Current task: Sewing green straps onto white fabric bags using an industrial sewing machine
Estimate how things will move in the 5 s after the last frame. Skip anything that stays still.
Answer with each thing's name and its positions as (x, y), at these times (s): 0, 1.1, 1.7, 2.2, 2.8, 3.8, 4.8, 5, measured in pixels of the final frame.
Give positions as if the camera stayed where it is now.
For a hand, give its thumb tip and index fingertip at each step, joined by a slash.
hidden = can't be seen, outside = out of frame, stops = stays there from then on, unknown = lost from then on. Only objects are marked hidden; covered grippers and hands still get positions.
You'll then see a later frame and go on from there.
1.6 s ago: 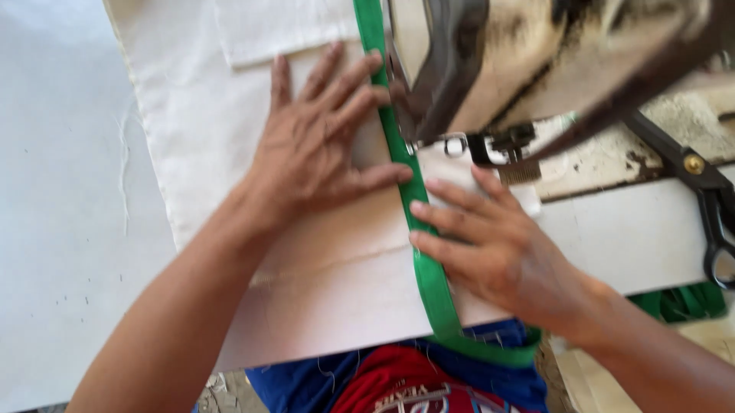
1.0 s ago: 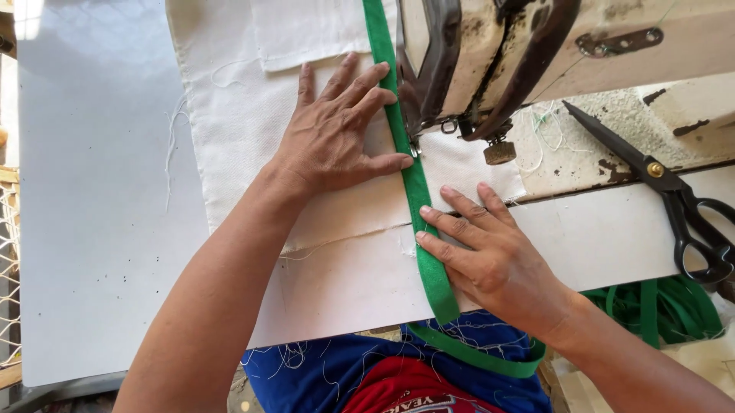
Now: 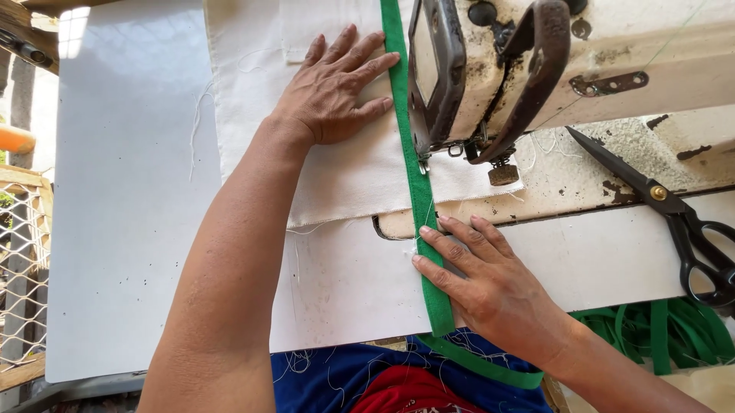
white fabric bag panel: (333, 63) (341, 241) (340, 239) (343, 240) (343, 245) (491, 258) (485, 250) (495, 229)
green strap: (430, 252) (507, 165) (516, 160) (522, 155) (526, 170) (398, 103) (407, 120) (407, 127)
left hand: (392, 101)/(397, 53) (326, 258)/(289, 194) (324, 254)/(288, 184) (325, 240)/(287, 176) (281, 242)/(257, 191) (448, 229)/(420, 190) (442, 219)/(422, 182) (460, 318)/(451, 275)
right hand: (448, 283)/(416, 261) (439, 219)/(436, 170) (439, 217)/(438, 164) (438, 207)/(436, 152) (592, 280)/(610, 262) (441, 152)/(455, 140) (468, 256)/(453, 219) (474, 333)/(456, 296)

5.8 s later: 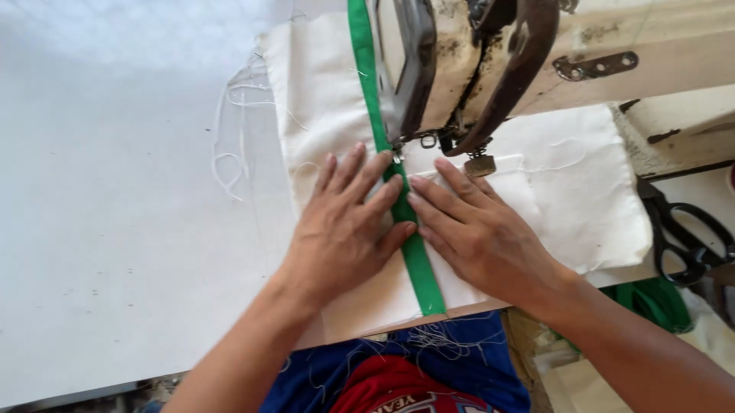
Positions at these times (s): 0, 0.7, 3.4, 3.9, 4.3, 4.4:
white fabric bag panel: (459, 166) (436, 140) (138, 300) (130, 308) (134, 300) (143, 293)
green strap: (373, 103) (364, 60) outside outside (268, 301) (288, 291)
black scissors: (655, 204) (655, 204) (578, 284) (396, 318) (450, 290) (454, 287)
left hand: (415, 230)/(403, 180) (396, 270)/(418, 243) (252, 330)/(227, 269) (245, 341)/(249, 301) (261, 356)/(264, 297) (274, 346)/(279, 286)
right hand: (423, 234)/(409, 200) (438, 267)/(418, 236) (539, 341)/(524, 306) (426, 378)/(414, 333) unknown

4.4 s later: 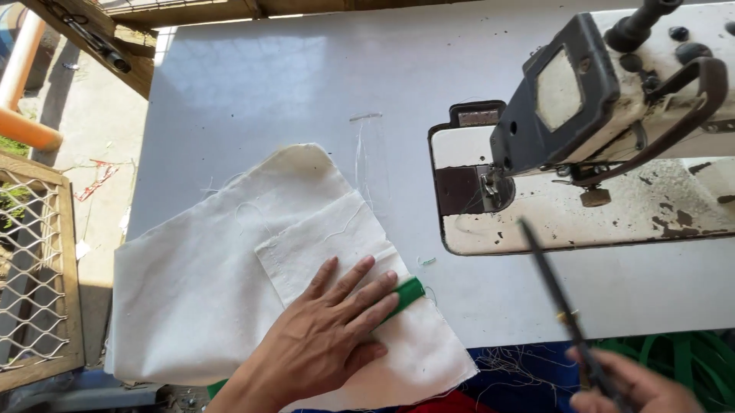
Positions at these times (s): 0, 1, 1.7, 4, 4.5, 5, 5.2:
white fabric bag panel: (287, 281) (577, 286) (567, 271) (578, 284) stops
green strap: (404, 295) (652, 353) (635, 360) (607, 404) outside outside outside
black scissors: (541, 313) (725, 227) stops
left hand: (391, 342)/(395, 290) (552, 299)/(500, 232) (520, 281)/(497, 232) unknown

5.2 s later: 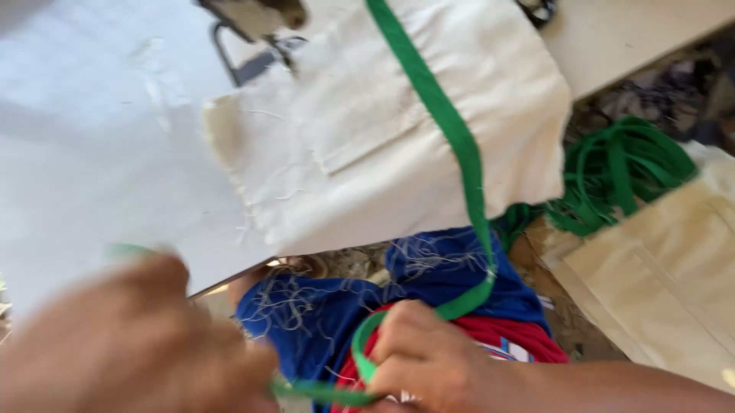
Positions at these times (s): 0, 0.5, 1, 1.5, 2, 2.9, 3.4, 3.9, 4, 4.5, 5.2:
white fabric bag panel: (396, 126) (396, 126) (388, 112) (389, 120) (385, 123) (381, 121) (388, 113) stops
green strap: (488, 275) (468, 240) (463, 237) (453, 239) (441, 231) (432, 207) (434, 217) (426, 212) (426, 210) (422, 204) (414, 202)
left hand: (262, 403)/(205, 403) (262, 118)/(241, 85) (286, 116)/(279, 96) (283, 123)/(278, 96) (278, 122)/(277, 100) (277, 123)/(271, 103) (280, 129)/(277, 100) (287, 128)/(284, 99) (288, 128)/(286, 99) (284, 126)/(281, 94) (294, 141)/(270, 104)
right hand: (372, 401)/(370, 393) (389, 318)/(399, 324) (380, 297)/(389, 302) (395, 325)/(401, 322) (392, 293)/(392, 270) (382, 261)/(385, 243) (334, 115)/(315, 76) (317, 121)/(289, 86) (319, 121)/(292, 86) (317, 121)/(290, 83) (320, 129)/(289, 90)

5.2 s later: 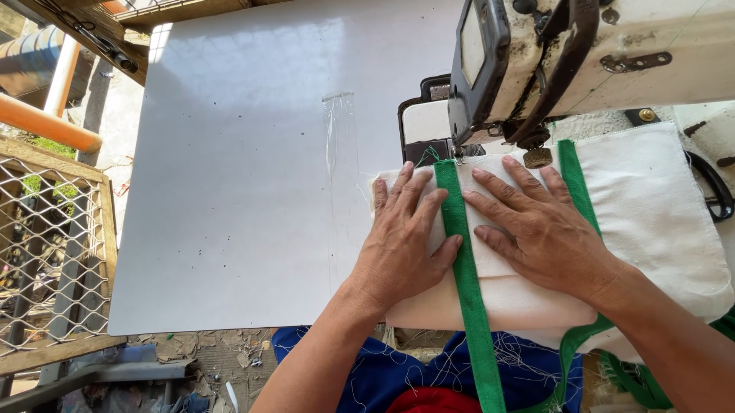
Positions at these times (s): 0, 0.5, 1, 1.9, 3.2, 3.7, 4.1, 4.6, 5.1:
white fabric bag panel: (551, 241) (549, 234) (555, 230) (549, 238) (542, 244) (542, 229) (541, 225) (546, 240) (539, 243)
green strap: (568, 350) (570, 350) (571, 347) (566, 353) (559, 344) (567, 328) (557, 399) outside outside
left hand: (458, 238)/(449, 199) (460, 238)/(447, 196) (457, 226)/(452, 199) (461, 224)/(450, 191) (462, 226)/(451, 189) (462, 221)/(453, 186) (462, 217)/(451, 184) (391, 245)/(386, 218) (400, 311)/(386, 285)
right hand: (480, 233)/(464, 189) (476, 274)/(461, 247) (470, 300)/(456, 275) (489, 299)/(468, 266) (483, 203)/(469, 154) (482, 198)/(469, 149) (492, 290)/(471, 257) (478, 334)/(463, 305) (481, 339)/(463, 320)

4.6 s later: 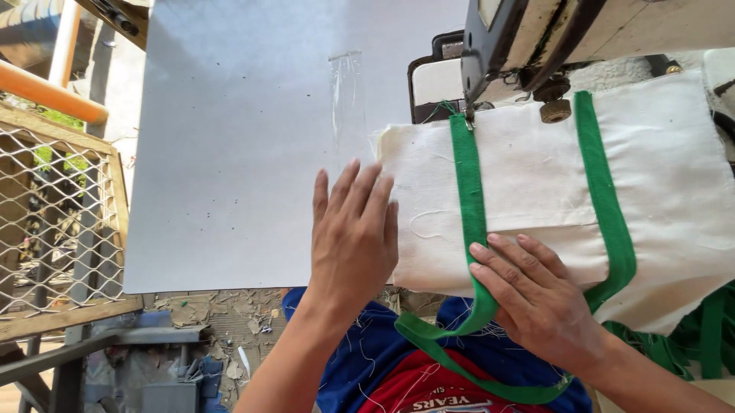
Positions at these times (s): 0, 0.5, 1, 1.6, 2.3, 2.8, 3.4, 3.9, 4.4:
white fabric bag panel: (557, 201) (550, 203) (554, 200) (555, 197) (554, 193) (551, 197) (551, 176) (550, 169) (549, 175)
green strap: (557, 390) (548, 391) (557, 386) (556, 378) (558, 376) (558, 379) (548, 340) (601, 299) (580, 326)
left hand: (399, 205)/(394, 178) (406, 271)/(393, 245) (408, 271)/(392, 243) (408, 272)/(390, 241) (403, 269)/(394, 247) (478, 224)/(470, 182) (481, 225)/(469, 188) (472, 154)/(463, 119) (466, 150)/(457, 113)
right hand: (483, 294)/(470, 265) (486, 300)/(468, 280) (489, 300)/(476, 282) (490, 300)/(477, 283) (487, 302)/(474, 284) (486, 302)/(474, 277) (489, 297)/(480, 252) (483, 222)/(476, 180) (475, 273)/(464, 224)

